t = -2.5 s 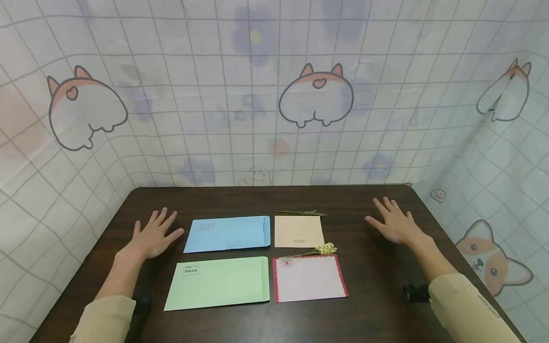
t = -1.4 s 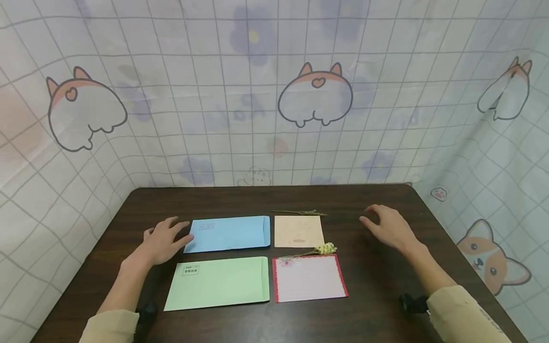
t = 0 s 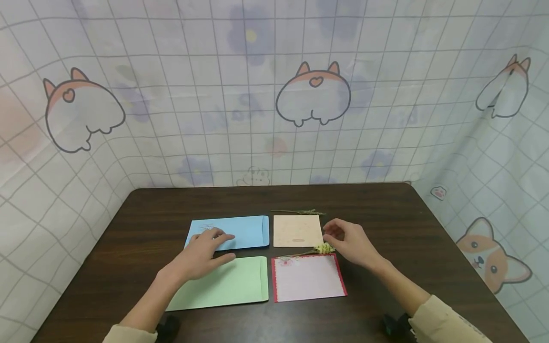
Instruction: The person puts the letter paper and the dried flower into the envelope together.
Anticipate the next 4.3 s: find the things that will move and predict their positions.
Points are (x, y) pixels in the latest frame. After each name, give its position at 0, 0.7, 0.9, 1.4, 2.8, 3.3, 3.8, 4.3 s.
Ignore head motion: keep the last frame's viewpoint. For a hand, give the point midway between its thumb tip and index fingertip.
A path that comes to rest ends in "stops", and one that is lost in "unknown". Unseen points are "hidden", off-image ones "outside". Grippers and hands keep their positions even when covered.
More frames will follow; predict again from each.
left hand: (235, 244) (246, 258) (247, 262) (247, 273) (248, 272) (242, 272) stops
right hand: (322, 233) (301, 242) (294, 247) (278, 256) (261, 266) (264, 267) (295, 261) (316, 254)

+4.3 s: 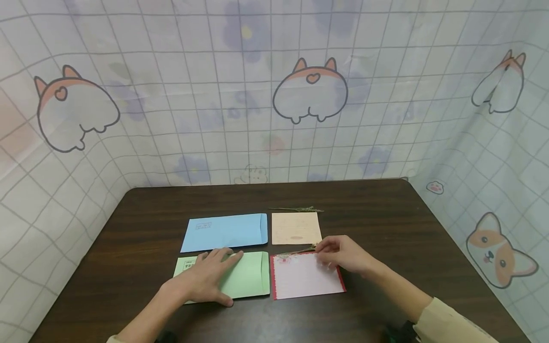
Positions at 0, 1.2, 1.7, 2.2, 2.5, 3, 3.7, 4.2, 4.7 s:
red-bordered pink letter paper: (307, 274) (307, 274) (308, 275) (309, 275) (310, 274) (311, 267) (300, 268) (298, 272) (294, 271)
right hand: (314, 251) (327, 252) (329, 253) (330, 248) (331, 248) (333, 244) (324, 245) (322, 249) (317, 247)

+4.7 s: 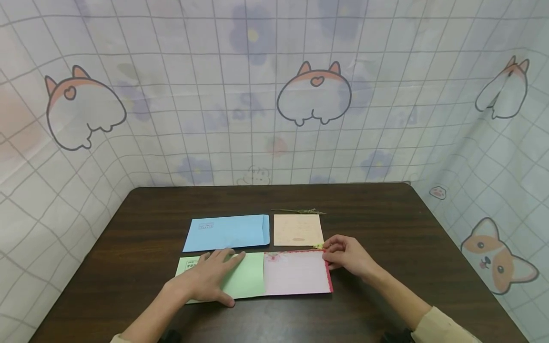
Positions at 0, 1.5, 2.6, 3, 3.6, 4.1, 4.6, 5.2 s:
red-bordered pink letter paper: (296, 272) (279, 273) (273, 274) (272, 273) (270, 275) (268, 275) stops
right hand: (319, 249) (305, 249) (293, 249) (288, 250) (280, 251) (274, 252) stops

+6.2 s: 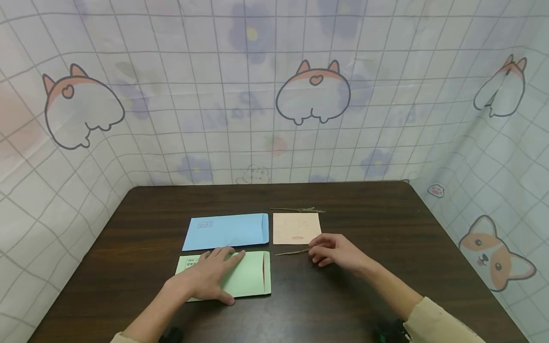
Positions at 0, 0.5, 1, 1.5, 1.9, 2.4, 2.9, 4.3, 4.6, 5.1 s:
yellow dried flower: (302, 251) (302, 251) (302, 251) (319, 247) (317, 248) (317, 249) (316, 253) (294, 264) (290, 266) (281, 266)
right hand: (309, 246) (325, 237) (326, 236) (322, 239) (323, 243) (323, 242) (321, 246) (301, 254) (296, 257) (287, 257)

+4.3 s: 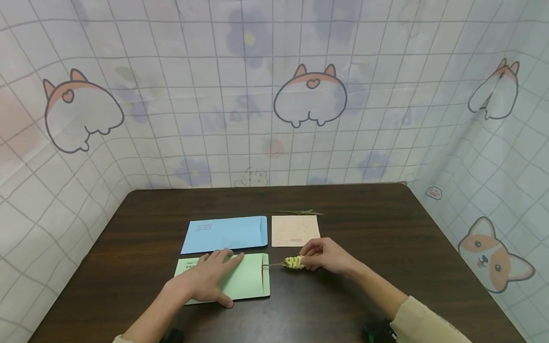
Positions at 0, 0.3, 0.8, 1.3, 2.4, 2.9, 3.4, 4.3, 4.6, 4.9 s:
yellow dried flower: (291, 263) (286, 265) (277, 266) (272, 267) (265, 268) (266, 268) hidden hidden hidden hidden
right hand: (300, 256) (295, 258) (286, 258) (278, 260) (266, 261) (267, 262) (270, 264) (274, 245) (272, 236) (272, 227)

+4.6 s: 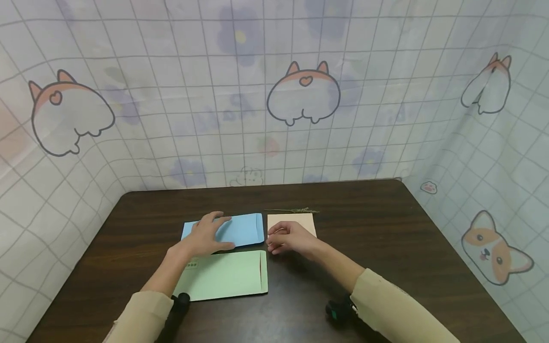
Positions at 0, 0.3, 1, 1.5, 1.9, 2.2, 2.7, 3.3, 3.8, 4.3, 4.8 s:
right hand: (268, 235) (268, 227) (259, 222) (258, 222) (257, 221) (258, 220) (279, 219) (304, 216) (307, 218) (309, 217) (312, 212)

